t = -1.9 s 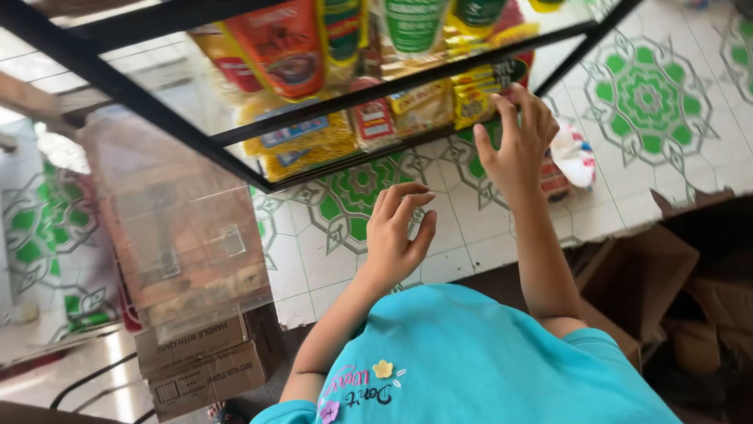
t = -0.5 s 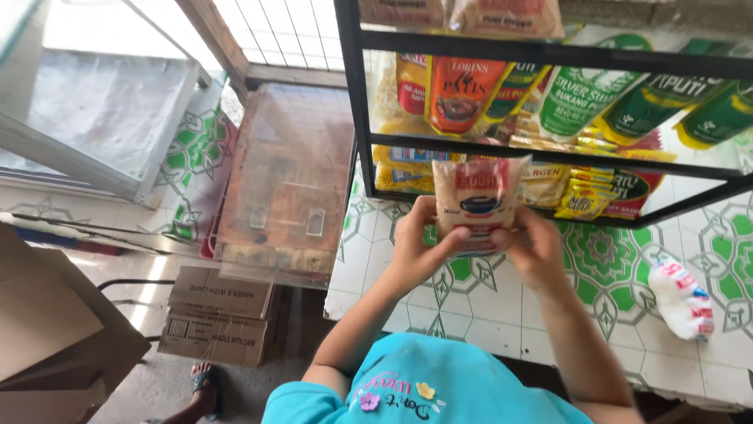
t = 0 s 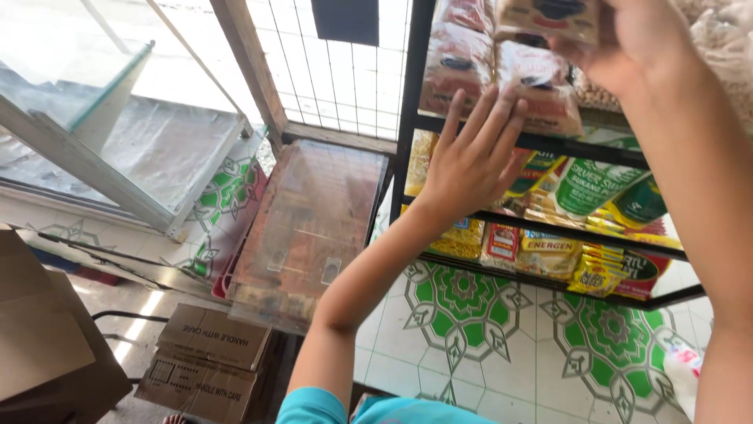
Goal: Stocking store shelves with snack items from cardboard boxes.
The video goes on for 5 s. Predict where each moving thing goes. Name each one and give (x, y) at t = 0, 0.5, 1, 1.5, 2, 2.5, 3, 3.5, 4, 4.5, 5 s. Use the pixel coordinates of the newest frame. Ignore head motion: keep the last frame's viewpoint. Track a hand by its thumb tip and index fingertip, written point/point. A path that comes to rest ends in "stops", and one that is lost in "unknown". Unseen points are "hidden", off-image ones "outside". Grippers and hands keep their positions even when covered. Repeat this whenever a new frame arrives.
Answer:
brown sugar bag: (547, 16) (477, 8) hidden hidden hidden hidden (485, 4) (485, 4) (485, 4) hidden hidden
white sugar bag: (685, 375) (685, 375) (685, 375) (687, 339) (627, 349) (614, 357) (561, 320) (569, 45) (496, 59) (513, 57) (513, 57)
left hand: (526, 155)/(521, 99) (522, 152)/(522, 101) (520, 155)/(520, 108) (520, 143)/(517, 101) (527, 146)/(516, 104) (520, 152)/(519, 125) (503, 148)/(511, 106) (487, 119)/(484, 85) (508, 133)/(500, 90) (521, 171)/(502, 118) (512, 307)/(521, 264)
right hand: outside (486, 9)/(509, 2) unknown

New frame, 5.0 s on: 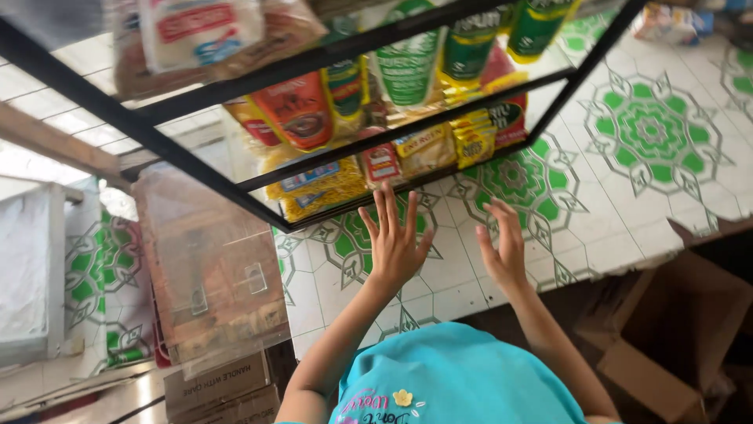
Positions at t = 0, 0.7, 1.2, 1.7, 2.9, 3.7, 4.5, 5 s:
left hand: (432, 232)/(413, 192) (500, 317)/(499, 279) outside outside outside outside outside/(690, 396) outside/(671, 405)
right hand: (476, 228)/(482, 207) (526, 319)/(535, 300) outside outside outside outside outside outside

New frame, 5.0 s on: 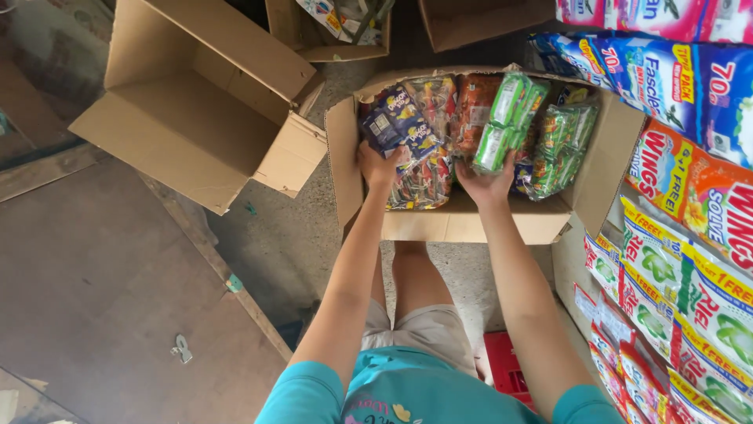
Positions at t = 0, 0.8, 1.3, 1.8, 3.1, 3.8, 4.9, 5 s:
bright green snack multipack: (508, 120) (492, 127) (412, 204) (382, 293) outside outside outside outside
blue snack multipack: (399, 126) (410, 131) (480, 164) stops
left hand: (402, 148)/(366, 141) (412, 153)/(400, 151) (415, 178)/(414, 168) (384, 219)/(382, 218) outside outside/(270, 405) (379, 295)/(405, 288) (379, 286)/(402, 280)
right hand: (512, 151)/(481, 145) (509, 156)/(490, 150) (447, 207)/(439, 198) (433, 247)/(428, 233) outside/(211, 408) (248, 374)/(250, 353) (463, 225)/(442, 233) (467, 206)/(453, 219)

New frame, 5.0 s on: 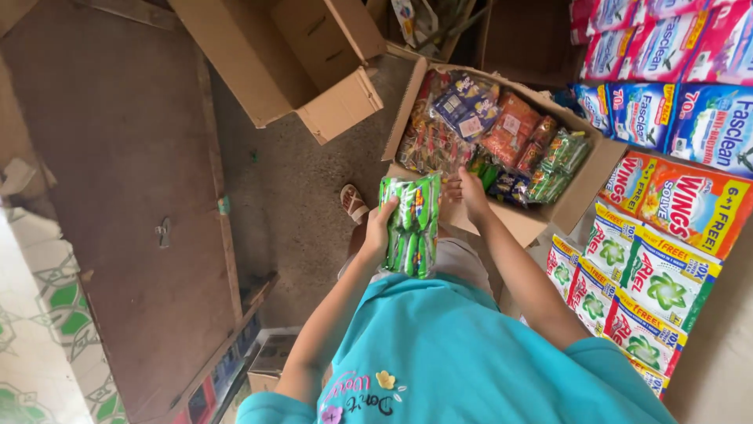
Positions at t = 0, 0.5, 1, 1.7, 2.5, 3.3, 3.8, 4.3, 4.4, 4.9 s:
bright green snack multipack: (411, 224) (407, 201) (384, 170) (411, 201) (386, 207) (166, 387) (94, 412) (2, 360) outside outside
blue snack multipack: (466, 106) (435, 86) (410, 127) (412, 157) (359, 166) (268, 257) (97, 247) (22, 235) (10, 249) (10, 244)
left hand: (393, 197)/(410, 201) (400, 187)/(407, 193) (383, 173)/(379, 155) (414, 202)/(410, 187) (381, 206)/(376, 181) (169, 395)/(172, 361) (91, 418)/(97, 394) outside/(11, 347) outside/(6, 352) outside/(4, 414)
right hand: (462, 164)/(449, 176) (438, 109)/(443, 113) (427, 146)/(426, 144) (480, 137)/(465, 141) (399, 193)/(392, 173) (232, 245)/(251, 251) (46, 240)/(57, 248) outside outside (55, 375)/(33, 365)

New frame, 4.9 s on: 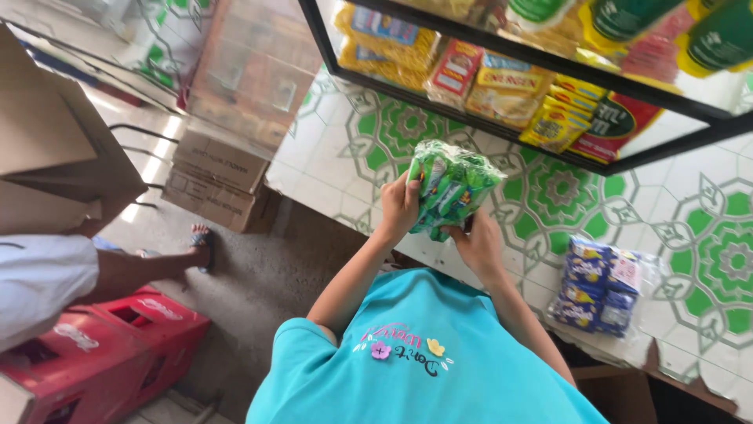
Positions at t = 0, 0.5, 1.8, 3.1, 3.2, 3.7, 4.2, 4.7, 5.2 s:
bright green snack multipack: (451, 188) (343, 63) (363, 31) (359, 82) (359, 82) hidden hidden hidden hidden
blue snack multipack: (600, 286) (600, 286) (507, 165) (433, 127) (433, 127) hidden hidden hidden hidden
left hand: (419, 176)/(423, 169) (301, 50)/(316, 46) (392, 94)/(349, 65) (469, 260)/(465, 220) (485, 315)/(494, 282) outside outside outside outside
right hand: (442, 224)/(460, 208) (357, 108)/(373, 97) (542, 178)/(547, 180) (473, 264)/(533, 280) (487, 319)/(541, 343) outside outside outside outside

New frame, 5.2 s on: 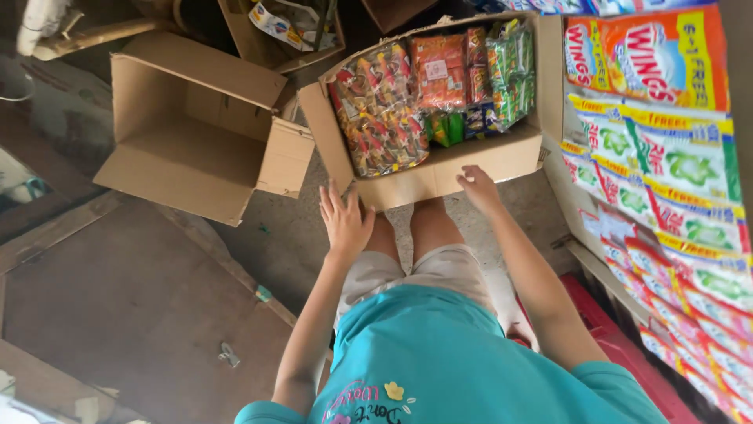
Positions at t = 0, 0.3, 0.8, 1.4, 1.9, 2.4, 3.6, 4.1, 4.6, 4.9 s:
orange snack multipack: (440, 72) (440, 72) (447, 83) (440, 167) (446, 173) (435, 182) outside outside outside outside
dark green snack multipack: (511, 71) (511, 71) (511, 71) (511, 71) (523, 81) (438, 126) hidden outside outside outside
left hand: (371, 208)/(352, 184) (393, 203)/(377, 184) (397, 201)/(384, 182) (433, 191)/(425, 171) (427, 197)/(420, 186) (415, 185)/(408, 166) outside outside outside outside
right hand: (458, 178)/(463, 170) (464, 119)/(459, 121) (463, 101)/(464, 103) (451, 183)/(444, 162) (530, 110)/(514, 112) (464, 169)/(464, 156) (255, 423)/(246, 411) outside outside outside

